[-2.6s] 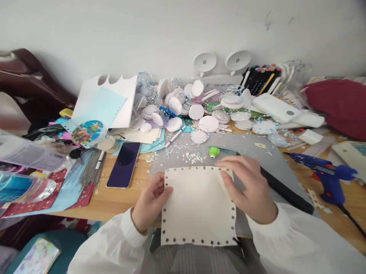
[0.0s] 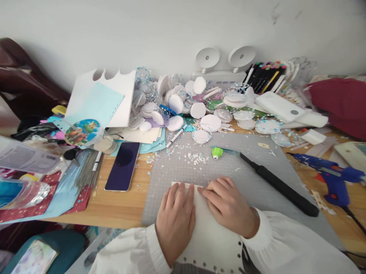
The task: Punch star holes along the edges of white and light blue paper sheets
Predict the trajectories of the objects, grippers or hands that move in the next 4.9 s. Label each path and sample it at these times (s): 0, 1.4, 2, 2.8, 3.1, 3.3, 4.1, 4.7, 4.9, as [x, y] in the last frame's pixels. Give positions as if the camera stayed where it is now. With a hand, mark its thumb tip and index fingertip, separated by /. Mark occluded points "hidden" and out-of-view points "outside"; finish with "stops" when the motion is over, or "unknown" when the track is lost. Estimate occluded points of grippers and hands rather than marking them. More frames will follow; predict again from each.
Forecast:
white paper sheet with star holes: [203, 227] [192, 218] [192, 223] [192, 222] [190, 221] [187, 219] [186, 218] [188, 220] [189, 221]
left hand: [190, 206]/[194, 186] [189, 201]/[203, 183] [189, 199]/[198, 182] [187, 203]/[189, 181] [177, 186]/[186, 175] [175, 181]/[181, 176] [175, 183]/[178, 180] [173, 193]/[180, 178] [171, 193]/[172, 176]
right hand: [207, 194]/[200, 195] [214, 190]/[204, 188] [220, 202]/[206, 193] [229, 208]/[215, 196] [199, 188]/[193, 179] [192, 185]/[186, 181] [192, 186]/[187, 185] [194, 190]/[187, 186] [197, 192]/[189, 186]

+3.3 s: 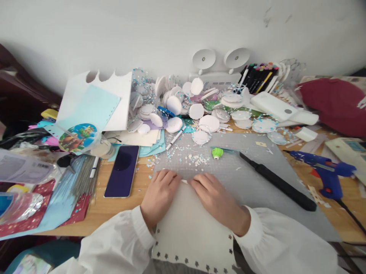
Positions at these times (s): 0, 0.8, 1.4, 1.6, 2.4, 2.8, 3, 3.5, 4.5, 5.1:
white paper sheet with star holes: [192, 222] [191, 222] [193, 223] [194, 225] [200, 226] [197, 223] [197, 223] [197, 223] [197, 224] [182, 219]
left hand: [178, 184]/[183, 179] [179, 186]/[181, 183] [177, 197]/[182, 181] [174, 196]/[174, 178] [185, 199]/[191, 182] [196, 208]/[204, 186] [195, 208]/[203, 185] [200, 207]/[208, 184] [198, 211]/[197, 187] [205, 221]/[207, 192]
right hand: [195, 187]/[188, 183] [195, 188]/[189, 187] [197, 192]/[190, 188] [201, 194]/[191, 188] [219, 204]/[206, 194] [221, 197]/[210, 187] [221, 196]/[209, 185] [223, 196]/[210, 189] [235, 211]/[219, 196] [259, 196]/[249, 182]

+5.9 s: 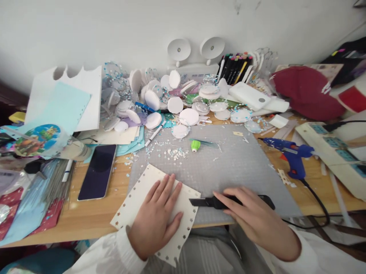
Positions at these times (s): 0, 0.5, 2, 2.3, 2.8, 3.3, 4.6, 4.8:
white paper sheet with star holes: [157, 213] [157, 212] [160, 213] [160, 214] [163, 221] stops
black utility knife: [232, 202] [232, 196] [216, 192] [207, 186] [216, 194] [200, 178] [244, 169] [246, 168]
narrow white punched paper strip: hidden hidden [172, 194] [172, 194] [172, 194] [172, 194] [172, 194] [184, 194]
right hand: [229, 209]/[215, 194] [226, 201]/[212, 187] [209, 195]/[196, 184] [200, 191]/[188, 179] [207, 198]/[195, 185] [190, 181]/[181, 170] [236, 178]/[232, 166] [215, 209]/[212, 198]

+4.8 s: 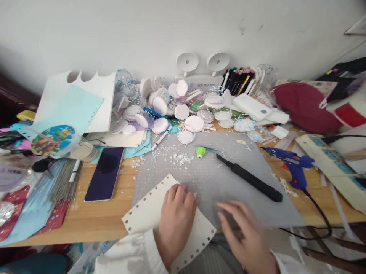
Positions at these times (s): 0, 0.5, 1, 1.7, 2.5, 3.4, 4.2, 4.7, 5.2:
white paper sheet with star holes: [170, 222] [172, 224] [187, 233] [189, 206] [186, 205] [184, 208] [187, 208] [187, 211] [186, 212]
green star hole punch: [200, 151] [200, 151] [200, 151] [199, 151] [182, 171] [182, 169] [181, 174] stops
narrow white punched paper strip: [195, 197] [133, 234] hidden hidden hidden hidden hidden hidden hidden
left hand: [194, 200]/[193, 201] [142, 219]/[135, 225] unknown
right hand: [221, 215]/[218, 203] [207, 225]/[209, 226] [215, 202]/[213, 208] [202, 157]/[202, 150] [183, 177]/[179, 165] [183, 176]/[180, 165] [180, 185]/[176, 170] [180, 186]/[175, 172] [180, 184]/[177, 176]

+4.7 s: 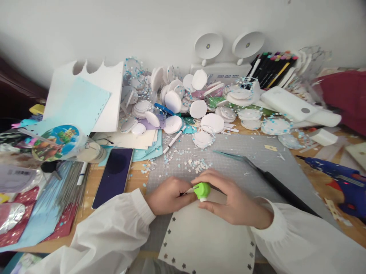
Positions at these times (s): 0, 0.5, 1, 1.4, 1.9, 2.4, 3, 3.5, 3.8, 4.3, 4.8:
white paper sheet with star holes: [209, 236] [208, 236] [209, 233] [207, 233] [205, 230] [205, 229] [206, 227] [207, 230] [208, 226] [210, 228] [206, 225]
teal tweezers: [230, 155] [230, 155] [230, 155] [230, 155] [230, 155] [230, 155] [230, 155] [230, 155] [226, 154] [235, 153] [240, 180]
left hand: [197, 195]/[183, 201] [198, 197]/[184, 204] [210, 215]/[191, 193] [207, 211]/[189, 196] [197, 189]/[188, 193] [191, 187]/[187, 195] [188, 188]/[201, 183] [203, 208]/[204, 187] [197, 201]/[204, 186] [199, 203]/[203, 187] [202, 199]/[196, 185]
right hand: [200, 204]/[194, 186] [200, 201]/[196, 190] [201, 196]/[197, 188] [201, 198]/[196, 195] [199, 193]/[195, 184] [200, 197]/[196, 182] [203, 192]/[204, 193] [203, 201]/[201, 198] [225, 160]/[221, 153] [234, 157]/[235, 154] [222, 181]/[225, 179]

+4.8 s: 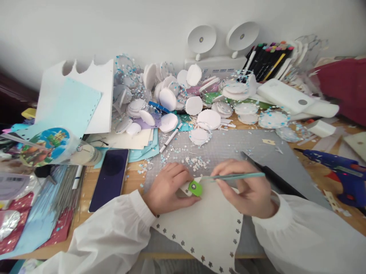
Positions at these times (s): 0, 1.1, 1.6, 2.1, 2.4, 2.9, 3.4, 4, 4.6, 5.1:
teal tweezers: [237, 177] [219, 204] [217, 206] [216, 210] [217, 208] [217, 207] [216, 207] [217, 203] [221, 174] [220, 173]
left hand: [200, 197]/[194, 183] [201, 198]/[194, 184] [201, 197]/[194, 185] [201, 197]/[194, 184] [201, 197]/[194, 184] [202, 196]/[193, 185] [200, 192]/[190, 186] stops
right hand: [218, 179]/[221, 176] [210, 197]/[204, 201] [209, 199]/[203, 202] [209, 203]/[202, 204] [211, 202]/[204, 204] [208, 199]/[203, 201] [207, 199]/[202, 204] [206, 199]/[203, 199] [211, 180]/[213, 178] [211, 177]/[211, 180]

